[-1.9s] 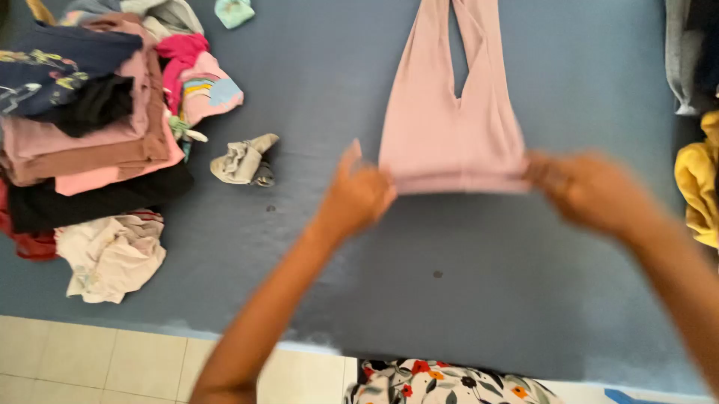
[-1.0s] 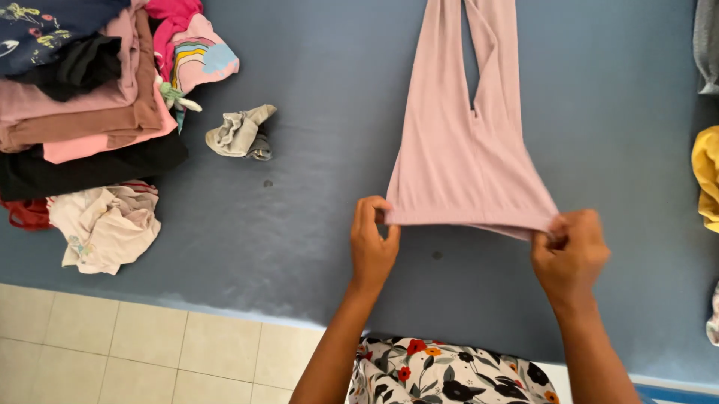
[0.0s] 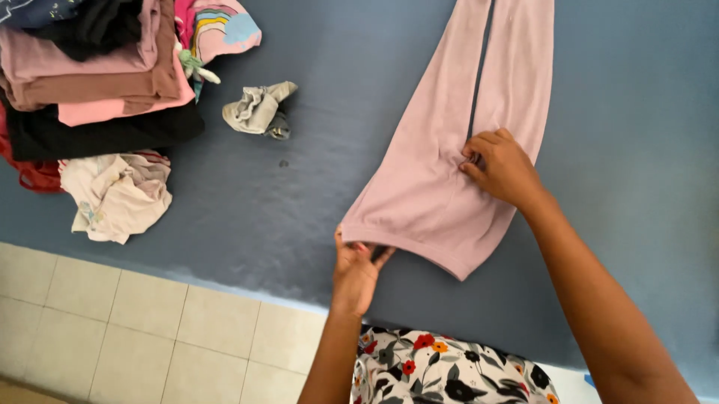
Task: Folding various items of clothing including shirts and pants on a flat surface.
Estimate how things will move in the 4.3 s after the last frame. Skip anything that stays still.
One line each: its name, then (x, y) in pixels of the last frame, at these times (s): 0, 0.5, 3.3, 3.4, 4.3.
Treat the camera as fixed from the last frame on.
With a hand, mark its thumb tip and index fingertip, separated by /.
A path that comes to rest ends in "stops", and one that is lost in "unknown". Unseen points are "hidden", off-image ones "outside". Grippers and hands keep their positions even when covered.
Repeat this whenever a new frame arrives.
dusty pink ribbed pants: (455, 146) (439, 72) hidden outside (468, 149)
left hand: (356, 240)/(350, 221) (298, 131)/(255, 80) outside (418, 12)/outside (448, 103)/(429, 112)
right hand: (462, 167)/(467, 156) (568, 72)/(560, 45) unknown

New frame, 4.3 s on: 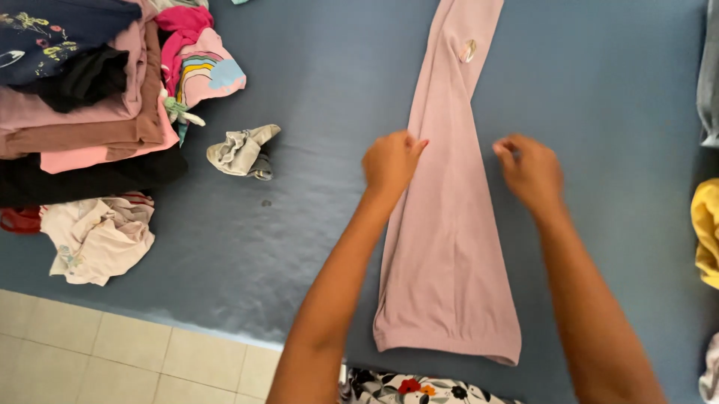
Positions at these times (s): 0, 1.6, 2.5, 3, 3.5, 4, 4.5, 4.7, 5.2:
dusty pink ribbed pants: (447, 191) (439, 186) (629, 186) (532, 78) (468, 207) (460, 230) (462, 233) (464, 229) (464, 221)
left hand: (427, 147)/(410, 155) (416, 144)/(404, 134) (570, 165)/(562, 115) unknown
right hand: (492, 153)/(500, 154) (448, 149)/(455, 145) outside outside/(700, 40) (502, 309)/(498, 317) (491, 196)/(508, 193) (487, 156)/(494, 153) (479, 173)/(495, 155) (508, 192)/(506, 174)

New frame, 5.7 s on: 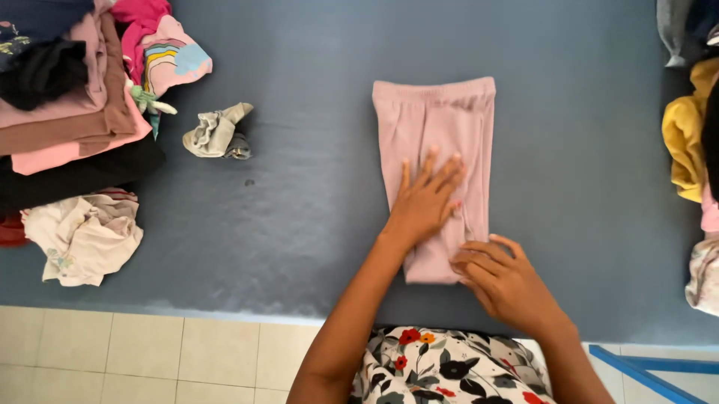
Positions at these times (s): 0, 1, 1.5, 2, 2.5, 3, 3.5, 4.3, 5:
dusty pink ribbed pants: (438, 180) (450, 185) (454, 174) (450, 180) (455, 170) (464, 218) (459, 213) (487, 216) hidden
left hand: (460, 206)/(464, 174) (420, 159)/(408, 132) (446, 178)/(448, 143) (448, 179)/(447, 145) (371, 179)/(370, 162) (409, 191)/(386, 149) (457, 199)/(463, 166) (403, 177)/(398, 160) (400, 181)/(406, 169)
right hand: (463, 282)/(461, 276) (483, 166)/(496, 137) (447, 189)/(457, 152) (443, 194)/(460, 155) (442, 219)/(438, 202) (535, 187)/(544, 167) (464, 201)/(475, 172) (517, 215)/(519, 195) unknown

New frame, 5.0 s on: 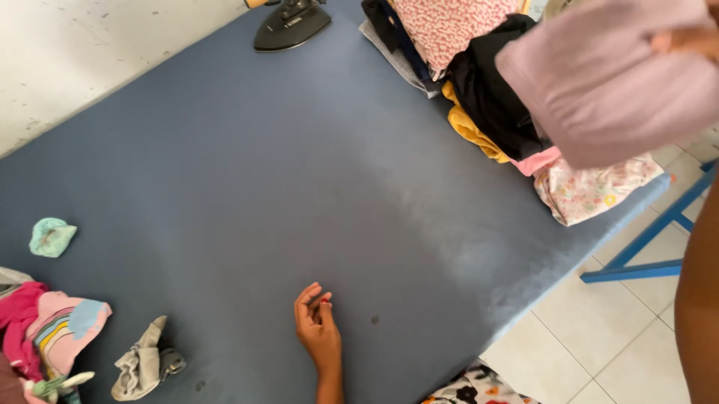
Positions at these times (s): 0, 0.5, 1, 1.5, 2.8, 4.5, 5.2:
pink rainbow T-shirt: (70, 327) (70, 327) (70, 327) (88, 232) (373, 311) (351, 273) (356, 260)
left hand: (321, 304)/(320, 292) (347, 299)/(353, 290) (183, 296)/(203, 284) (11, 267)/(25, 276) (307, 292)/(323, 287) (325, 263)/(319, 247) (349, 346)/(322, 312)

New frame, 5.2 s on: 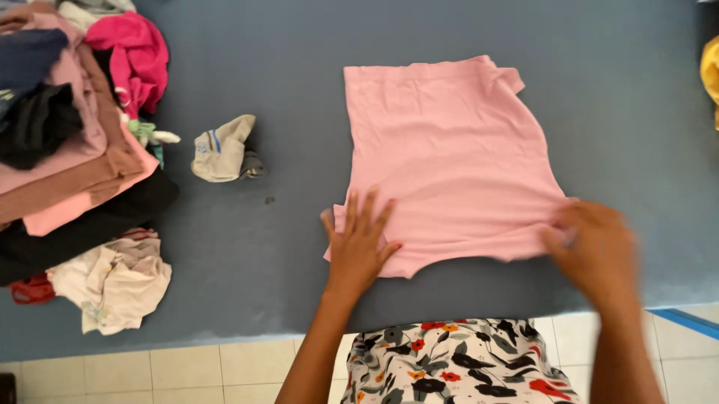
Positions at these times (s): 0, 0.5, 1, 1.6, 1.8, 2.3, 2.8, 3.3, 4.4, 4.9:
pink rainbow T-shirt: (447, 168) (453, 174) (476, 208) (448, 137) (453, 136) (454, 152) (453, 143) (460, 141) (457, 152) (458, 148)
left hand: (401, 244)/(394, 200) (362, 256)/(374, 248) (325, 164)/(323, 145) (375, 195)/(347, 185) (374, 216)/(364, 221) (332, 73)/(315, 60) (326, 45)/(313, 56) (431, 99)/(413, 61) (400, 235)/(381, 188) (429, 232)/(423, 230)
right hand: (551, 234)/(557, 224) (532, 264)/(528, 252) (699, 148)/outside (534, 189)/(554, 178) (561, 190)/(568, 197) (547, 75)/(544, 54) (565, 6)/(575, 14) (566, 86)/(591, 61) (512, 191)/(534, 148) (444, 246)/(446, 229)

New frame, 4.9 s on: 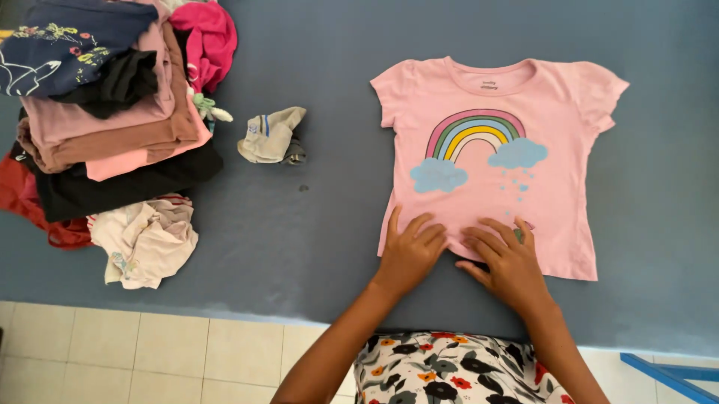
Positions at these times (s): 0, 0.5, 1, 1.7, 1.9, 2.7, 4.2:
pink rainbow T-shirt: (490, 168) (488, 172) (501, 164) (507, 166) (502, 175) (501, 199) (505, 255)
left hand: (450, 244)/(444, 241) (429, 226)/(431, 213) (417, 197)/(424, 199) (424, 194)/(430, 186) (418, 188)/(426, 175) (497, 229)/(505, 222) (470, 192)/(480, 207)
right hand: (462, 260)/(467, 244) (482, 221)/(480, 225) (440, 218)/(453, 201) (478, 169)/(487, 157) (469, 209)/(491, 182) (545, 225)/(541, 214) (597, 226)/(595, 223)

